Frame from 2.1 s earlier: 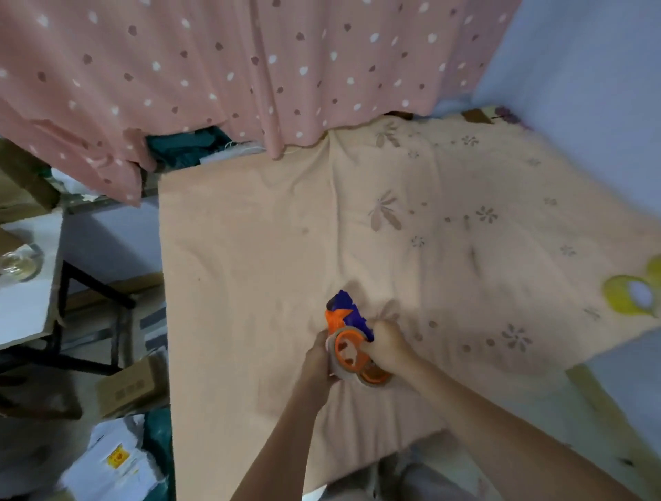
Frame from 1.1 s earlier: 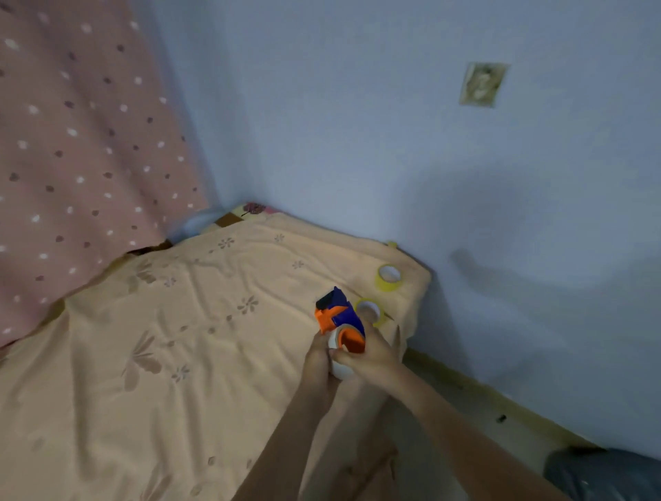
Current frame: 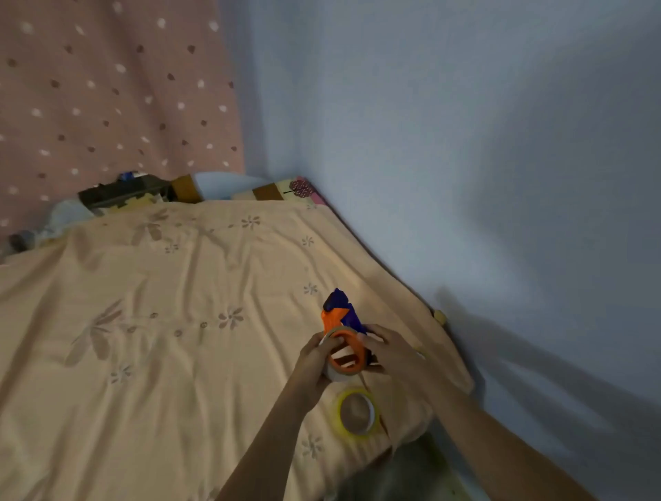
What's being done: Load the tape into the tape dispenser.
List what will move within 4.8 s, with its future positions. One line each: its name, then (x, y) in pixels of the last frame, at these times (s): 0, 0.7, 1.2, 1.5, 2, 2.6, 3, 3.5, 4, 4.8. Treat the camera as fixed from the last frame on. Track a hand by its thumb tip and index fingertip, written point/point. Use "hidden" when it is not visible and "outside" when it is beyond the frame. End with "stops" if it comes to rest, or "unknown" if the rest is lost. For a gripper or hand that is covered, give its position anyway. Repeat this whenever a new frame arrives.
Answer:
orange and blue tape dispenser: (342, 329) (342, 319) (327, 315) (316, 309) (301, 303) (255, 354) (247, 359) (264, 360) (273, 357) (268, 342)
thin white tape roll: (343, 354) (347, 341) (337, 340) (321, 337) (310, 333) (329, 320) (314, 350) (319, 358) stops
yellow tape roll: (355, 413) (355, 413) (355, 413) (355, 413) (355, 413) (355, 413) (355, 413) (355, 413) (350, 412) (313, 317)
left hand: (341, 340)/(340, 336) (341, 326)/(341, 324) (329, 318)/(337, 314) (303, 322)/(327, 315) (302, 318)/(316, 309) (250, 364)/(257, 350) (247, 361)/(252, 356) (258, 371)/(267, 358) (262, 366)/(272, 357) (263, 337)/(271, 329)
right hand: (356, 331)/(354, 327) (352, 319)/(348, 313) (330, 317)/(329, 281) (324, 361)/(307, 306) (311, 350)/(292, 304) (323, 336)/(327, 298) (308, 368)/(311, 327) (326, 386)/(327, 349) (345, 438)/(340, 382) (310, 342)/(310, 301)

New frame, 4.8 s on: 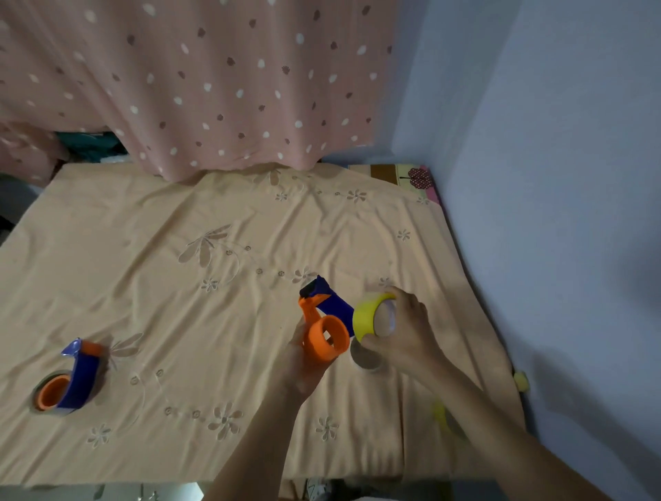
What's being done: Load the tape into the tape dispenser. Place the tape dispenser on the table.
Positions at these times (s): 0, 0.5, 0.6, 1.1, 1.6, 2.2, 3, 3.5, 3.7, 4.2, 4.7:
orange and blue tape dispenser: (324, 319) (327, 292) (324, 293) (328, 285) (310, 294) (215, 358) outside outside outside outside outside
yellow tape roll: (375, 317) (344, 317) (340, 319) (327, 316) (311, 327) (222, 394) outside outside outside outside outside
left hand: (321, 313)/(332, 308) (307, 306)/(342, 299) (304, 307)/(339, 299) (330, 313)/(342, 303) (316, 330)/(320, 307) (224, 389)/(231, 365) outside outside outside outside outside
right hand: (361, 340)/(378, 299) (337, 340)/(350, 274) (335, 343)/(345, 274) (313, 339)/(334, 271) (318, 316)/(321, 294) (242, 371)/(231, 371) (0, 436)/outside outside outside outside outside

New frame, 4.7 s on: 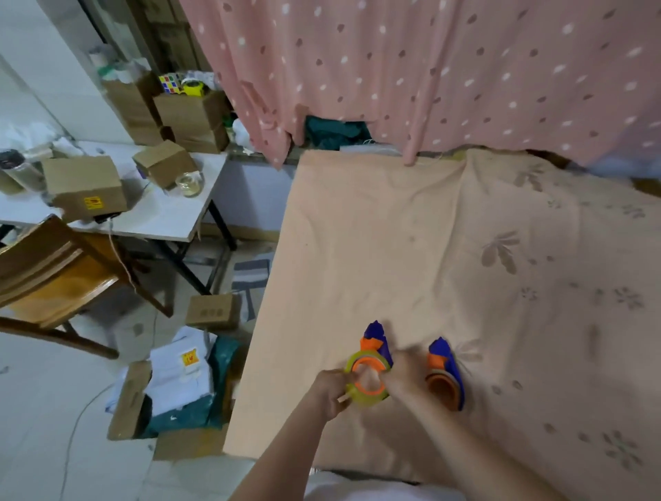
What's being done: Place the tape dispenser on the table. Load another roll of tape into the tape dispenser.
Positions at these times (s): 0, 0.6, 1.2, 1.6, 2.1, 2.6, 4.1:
orange and blue tape dispenser: (372, 355) (357, 355) (358, 357) (358, 357) (358, 357) hidden hidden
orange and blue tape dispenser: (443, 374) (443, 374) (439, 370) (441, 367) (558, 413) outside outside
thin white tape roll with green core: (441, 390) (441, 390) (433, 389) (439, 384) (548, 438) outside outside
yellow tape roll: (367, 376) (353, 372) (353, 371) (353, 371) (353, 371) hidden hidden
left hand: (362, 376)/(360, 374) (336, 383)/(345, 380) (408, 365)/(418, 369) (414, 379)/(417, 385) (562, 414)/(556, 420) outside outside
right hand: (382, 363)/(387, 369) (369, 365)/(371, 365) (417, 379)/(462, 365) (417, 382)/(462, 363) (531, 422)/(564, 421) outside outside

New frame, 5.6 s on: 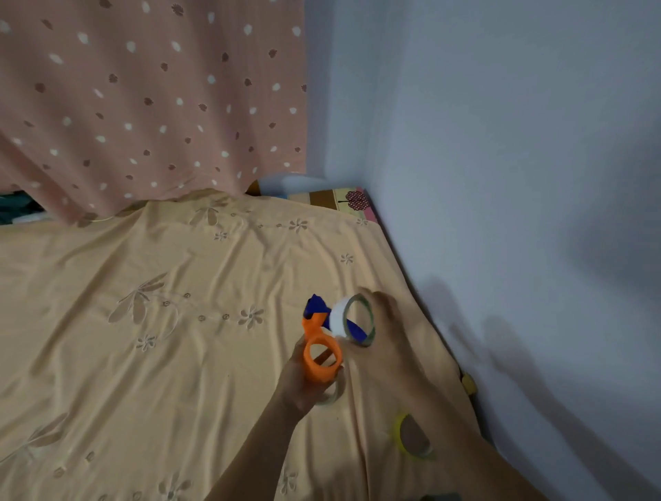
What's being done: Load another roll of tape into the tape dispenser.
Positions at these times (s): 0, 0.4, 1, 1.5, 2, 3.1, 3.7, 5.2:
orange and blue tape dispenser: (322, 339) (303, 346) (303, 356) (341, 369) (340, 340) (343, 306) (328, 323) (41, 491)
thin white tape roll with green core: (353, 319) (388, 358) (380, 380) (381, 386) stops
yellow tape roll: (414, 435) (414, 435) (414, 435) (412, 432) (388, 352) (334, 333) (319, 348) outside
left hand: (315, 335)/(331, 333) (289, 344)/(303, 342) (289, 353)/(303, 352) (328, 361)/(342, 359) (325, 338)/(328, 324) (346, 340)/(337, 312) (322, 347)/(325, 331) outside/(45, 499)
right hand: (337, 340)/(358, 291) (372, 373)/(390, 335) (368, 394)/(389, 353) (396, 449)/(427, 405) (384, 367)/(399, 337) (358, 325)/(356, 314) (331, 340)/(328, 338) (67, 494)/(70, 473)

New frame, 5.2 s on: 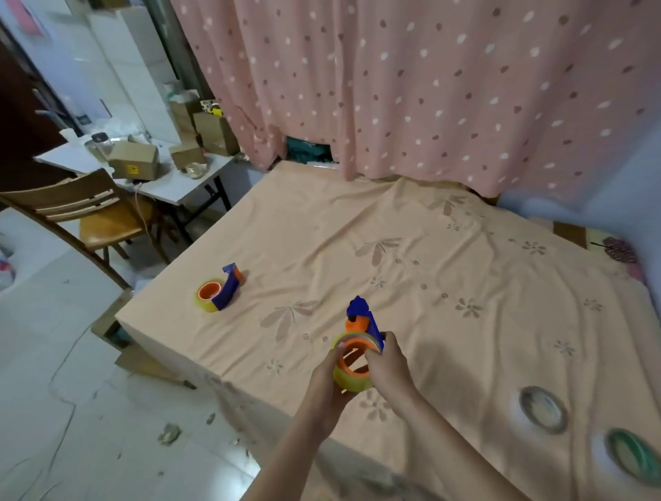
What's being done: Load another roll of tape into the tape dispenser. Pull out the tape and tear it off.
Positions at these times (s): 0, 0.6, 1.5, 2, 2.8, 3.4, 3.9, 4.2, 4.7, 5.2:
orange and blue tape dispenser: (359, 337) (280, 305) (253, 257) (248, 236) (252, 237) (251, 240) (254, 241) (256, 244) (255, 247) (255, 250)
yellow tape roll: (354, 362) (272, 323) (246, 273) (241, 251) (243, 257) (243, 256) (248, 259) (248, 262) (245, 264) (243, 267)
left hand: (344, 346)/(360, 344) (265, 309)/(280, 310) (234, 258)/(249, 260) (240, 246)/(258, 242) (248, 246)/(262, 239) (245, 257)/(258, 237) (250, 244)/(262, 244) (248, 252)/(263, 246) (244, 261)/(262, 246) (238, 267)/(261, 250)
right hand: (369, 350)/(370, 338) (284, 312)/(286, 309) (250, 273)/(247, 270) (261, 235)/(262, 233) (244, 235)/(234, 231) (248, 226)/(250, 228) (247, 223)/(250, 226) (255, 225)/(259, 229) (279, 217)/(274, 222) (264, 214)/(269, 216)

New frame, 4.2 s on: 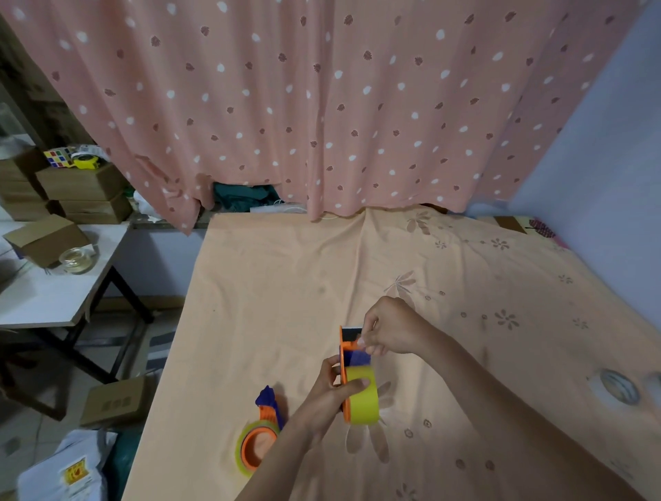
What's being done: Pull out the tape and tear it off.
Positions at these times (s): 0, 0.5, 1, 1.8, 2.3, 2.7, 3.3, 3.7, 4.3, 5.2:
orange and blue tape dispenser: (355, 364) (360, 369) (360, 372) (347, 377) (332, 368) (330, 374) (321, 362) (318, 341) (320, 339) (338, 348)
yellow tape roll: (362, 395) (362, 400) (359, 405) (331, 396) (319, 384) (316, 387) (309, 377) (305, 356) (305, 354) (328, 364)
left hand: (368, 383)/(354, 359) (375, 401)/(356, 360) (367, 413)/(357, 366) (329, 402)/(347, 388) (310, 369)/(341, 372) (307, 371)/(336, 377) (293, 355)/(340, 364) (298, 341)/(349, 342) (297, 341)/(347, 342) (316, 348)/(350, 355)
right hand: (361, 341)/(369, 345) (382, 317)/(379, 327) (363, 322)/(372, 321) (380, 306)/(372, 306) (376, 299)/(369, 298) (378, 309)/(368, 305) (376, 307)/(365, 305) (361, 289)/(356, 282) (365, 298)/(361, 296) (367, 334)/(360, 331)

